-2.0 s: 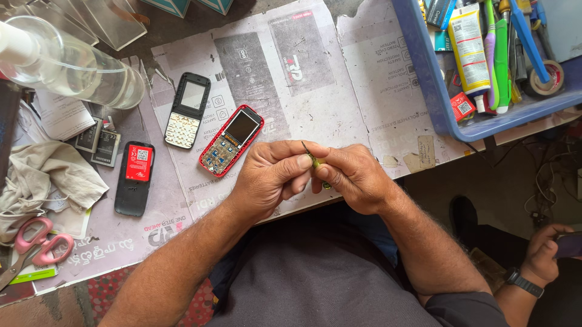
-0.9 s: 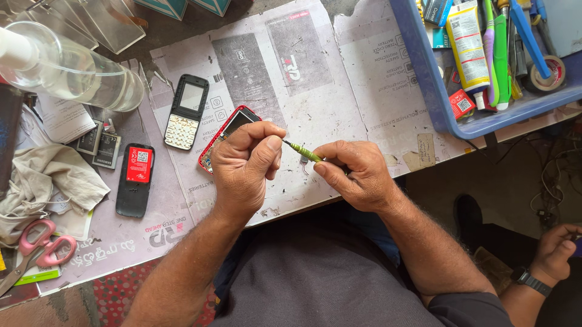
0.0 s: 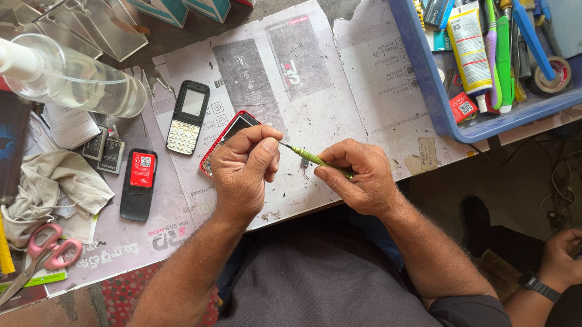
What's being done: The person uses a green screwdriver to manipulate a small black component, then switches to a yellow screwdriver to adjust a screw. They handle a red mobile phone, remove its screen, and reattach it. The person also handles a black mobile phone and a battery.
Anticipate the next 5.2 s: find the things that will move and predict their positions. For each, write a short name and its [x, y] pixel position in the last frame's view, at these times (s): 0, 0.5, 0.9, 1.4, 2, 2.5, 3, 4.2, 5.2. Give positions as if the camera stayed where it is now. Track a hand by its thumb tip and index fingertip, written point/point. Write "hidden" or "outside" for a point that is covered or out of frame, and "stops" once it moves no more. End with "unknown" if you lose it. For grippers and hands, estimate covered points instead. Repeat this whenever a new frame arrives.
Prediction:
green precision screwdriver: [316, 160] [343, 132] [339, 137] [327, 145] [322, 149] [323, 149] [323, 148] [321, 148] [318, 145]
small black component with wires: [305, 163] [305, 163] [293, 154] [276, 139] [284, 141] [282, 142] [281, 140] [286, 140] [282, 143]
left hand: [272, 141]/[279, 136] [296, 153]/[296, 139] [312, 169]/[312, 162] [281, 144]/[275, 135] [285, 143]/[285, 137] [272, 138]/[275, 121] [278, 145]/[269, 117] [282, 146]/[257, 108] [279, 145]/[255, 114]
right hand: [317, 171]/[322, 162] [347, 144]/[347, 140] [341, 150]/[344, 144] [329, 157]/[333, 143] [319, 159]/[326, 149] stops

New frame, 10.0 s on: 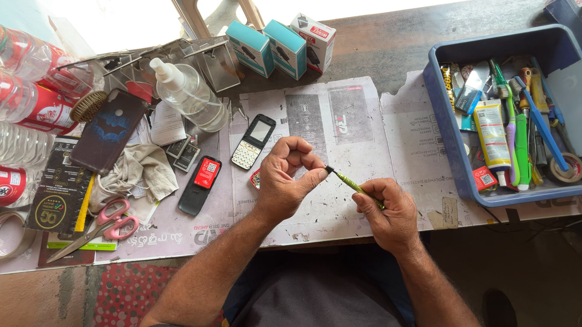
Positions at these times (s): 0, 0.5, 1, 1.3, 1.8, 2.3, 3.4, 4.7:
green precision screwdriver: [356, 188] [358, 187] [360, 185] [358, 183] [358, 186] [359, 185] [358, 189] [376, 177]
small black component with wires: [329, 169] [331, 169] [335, 168] [326, 163] [333, 169] [332, 169] [336, 175] [342, 169]
left hand: [325, 172]/[311, 150] [326, 172]/[313, 150] [330, 172]/[318, 151] [319, 167]/[307, 145] [327, 173]/[316, 149] [324, 173]/[315, 146] [332, 179]/[335, 169] [340, 171]/[344, 164]
right hand: [356, 197]/[362, 194] [357, 195]/[363, 192] [358, 192]/[364, 190] [362, 194]/[368, 191] [359, 193]/[366, 191] [358, 193]/[366, 189] [357, 196]/[364, 192] [380, 183]/[383, 177]

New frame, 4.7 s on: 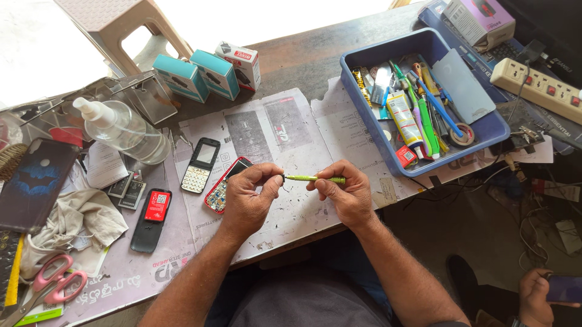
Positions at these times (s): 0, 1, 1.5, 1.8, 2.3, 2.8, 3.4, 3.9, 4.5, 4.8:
green precision screwdriver: [315, 179] [324, 177] [335, 205] [343, 203] [336, 175] [287, 214] [267, 225] [266, 221] [264, 221] [267, 215]
small black component with wires: [282, 178] [280, 178] [341, 186] [341, 182] [340, 177] [339, 172] stops
left hand: [280, 180]/[283, 173] [278, 179]/[281, 172] [339, 184]/[337, 181] [340, 168]/[337, 163] [296, 173]/[298, 158] [263, 214]/[261, 207] [245, 230]/[242, 226] [243, 225]/[242, 221] [243, 225]/[243, 220] [255, 213]/[257, 210]
right hand: [319, 183]/[320, 177] [330, 183]/[335, 178] [338, 208]/[349, 207] [344, 207]/[357, 206] [338, 183]/[340, 172] [285, 224]/[285, 206] [263, 236]/[266, 221] [261, 230]/[266, 218] [263, 226]/[262, 221] [268, 219]/[264, 219]

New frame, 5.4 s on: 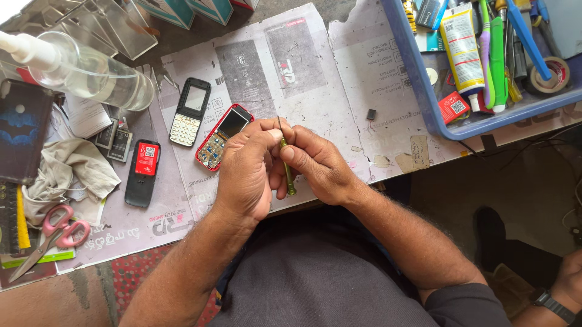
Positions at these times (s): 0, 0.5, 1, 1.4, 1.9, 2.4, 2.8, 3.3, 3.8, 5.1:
green precision screwdriver: [286, 158] [297, 137] [296, 135] [297, 135] [297, 135] [297, 136] [299, 137] [305, 140] [301, 143] [298, 142]
left hand: [272, 133]/[288, 133] [283, 123]/[302, 119] [285, 130]/[298, 130] [285, 129]/[298, 127] [288, 132]/[299, 127] [286, 129]/[299, 128] [288, 129]/[302, 130] [289, 130]/[306, 126] [286, 124]/[300, 120] [284, 127]/[297, 129]
right hand: [286, 148]/[272, 150] [298, 138]/[284, 118] [299, 139]/[288, 137] [299, 139]/[290, 138] [301, 138]/[292, 142] [299, 139]/[291, 139] [302, 140]/[294, 141] [313, 135]/[290, 125] [310, 132]/[290, 142] [306, 134]/[291, 147]

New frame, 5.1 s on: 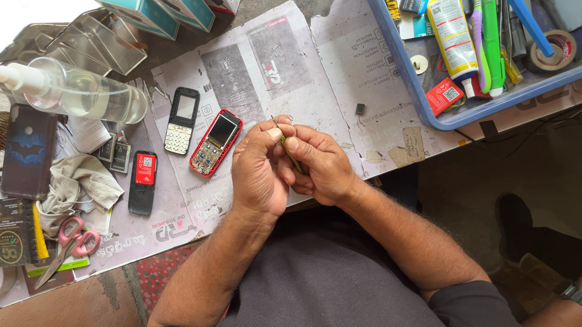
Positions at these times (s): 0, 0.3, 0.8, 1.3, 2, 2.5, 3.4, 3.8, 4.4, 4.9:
green precision screwdriver: [286, 147] [288, 147] [296, 145] [294, 148] [314, 248] [365, 223] [299, 137] [318, 136] [307, 135] [279, 135]
red mobile phone with exposed circuit board: [216, 143] [216, 143] [216, 143] [216, 143] [216, 143] [216, 143] [216, 143] [216, 143] [228, 144] [238, 152]
left hand: [271, 132]/[283, 134] [275, 133]/[286, 132] [279, 132]/[288, 124] [280, 131]/[289, 125] [367, 117]/[371, 94] [439, 90]/[434, 87] outside outside [242, 160]/[223, 134] [252, 145]/[214, 132]
right hand: [293, 138]/[280, 152] [295, 137]/[281, 150] [304, 128]/[289, 146] [298, 132]/[282, 140] [311, 261]/[313, 239] [365, 235]/[362, 220] [288, 162]/[296, 127] [306, 145]/[306, 126] [315, 148]/[299, 144] [294, 157]/[287, 148]

